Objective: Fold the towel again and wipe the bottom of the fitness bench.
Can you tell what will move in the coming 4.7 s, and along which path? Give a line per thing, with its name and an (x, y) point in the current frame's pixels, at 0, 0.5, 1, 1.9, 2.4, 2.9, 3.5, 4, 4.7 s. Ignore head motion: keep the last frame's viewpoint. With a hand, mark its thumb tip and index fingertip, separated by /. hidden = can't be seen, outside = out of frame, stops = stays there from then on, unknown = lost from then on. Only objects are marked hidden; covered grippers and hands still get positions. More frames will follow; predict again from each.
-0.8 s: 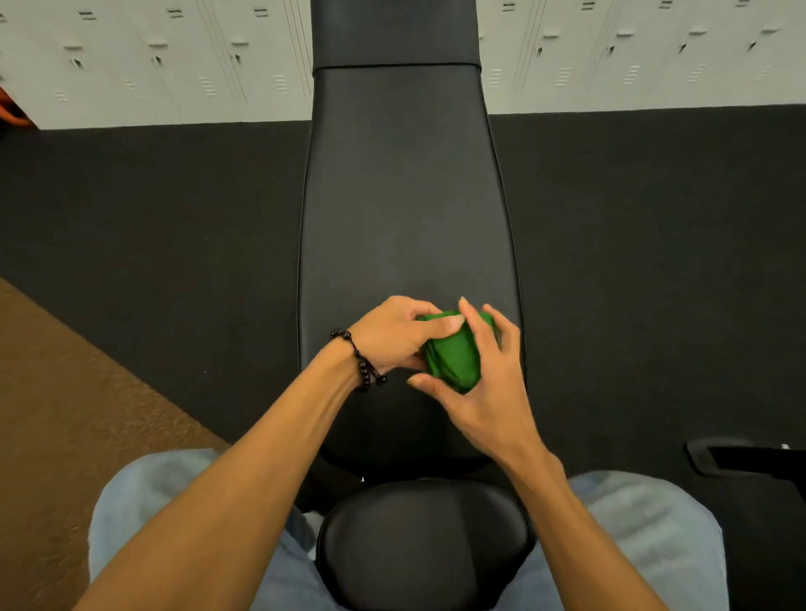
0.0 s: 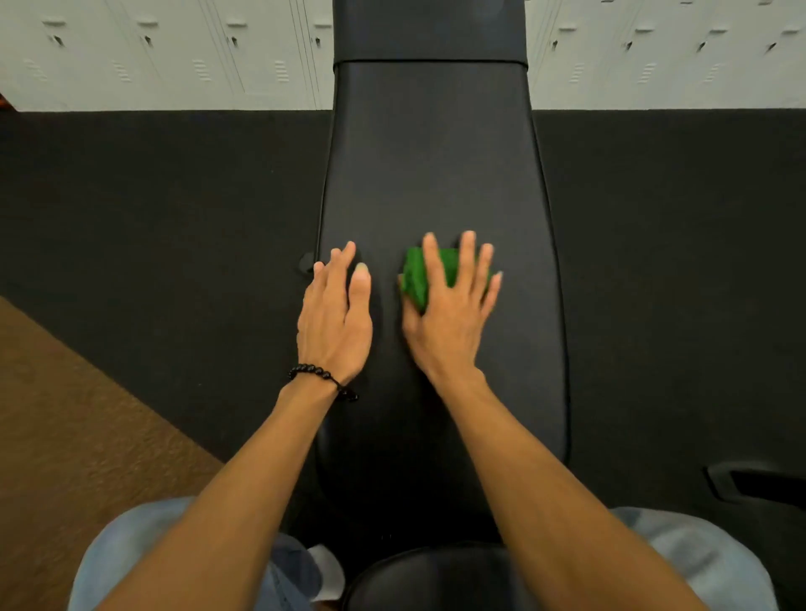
green towel: (443, 273) (455, 298) (517, 445) (518, 496) (555, 475) (564, 461) (545, 210) (533, 89) (435, 26)
left hand: (358, 267)/(350, 242) (366, 276)/(366, 254) (418, 356)/(416, 327) (426, 423)/(435, 402) (499, 396)/(509, 375) (509, 364)/(517, 342) (507, 188)/(501, 161) (480, 94)/(465, 64) outside/(337, 0)
right hand: (410, 292)/(434, 239) (409, 309)/(433, 265) (503, 475)/(487, 444) (514, 513)/(500, 491) (570, 470)/(577, 449) (552, 454)/(583, 423) (528, 203)/(555, 180) (526, 85)/(538, 88) (412, 40)/(414, 11)

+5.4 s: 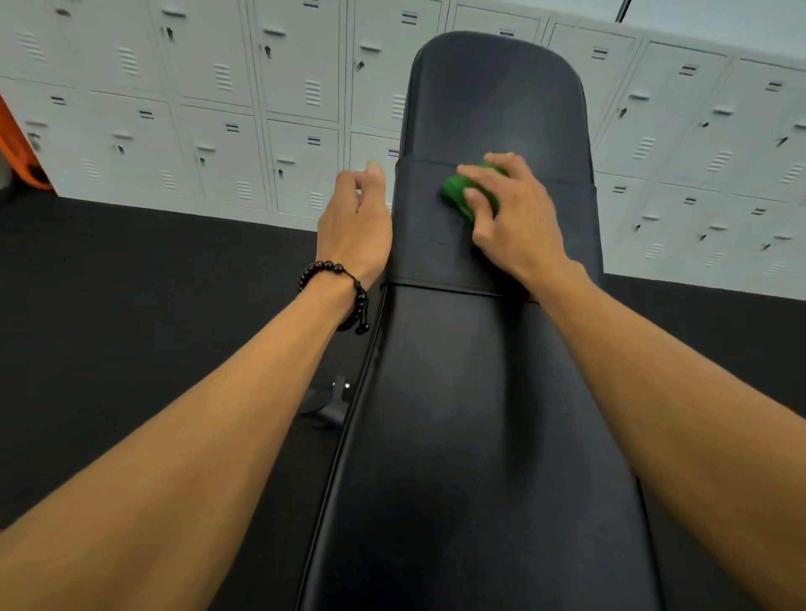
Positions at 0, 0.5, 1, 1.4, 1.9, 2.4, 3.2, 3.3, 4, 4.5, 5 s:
green towel: (474, 191) (422, 161) (510, 202) (557, 259) (602, 284) (647, 428) outside outside outside outside outside
left hand: (372, 161)/(384, 192) (409, 119)/(411, 138) (461, 164)/(445, 216) (412, 178)/(402, 225) (419, 250)/(412, 253) (707, 413)/(641, 296) unknown
right hand: (473, 192)/(463, 171) (399, 195)/(387, 175) (487, 221)/(481, 193) (542, 278)/(543, 248) (596, 291)/(591, 265) (736, 332)/(594, 353) unknown

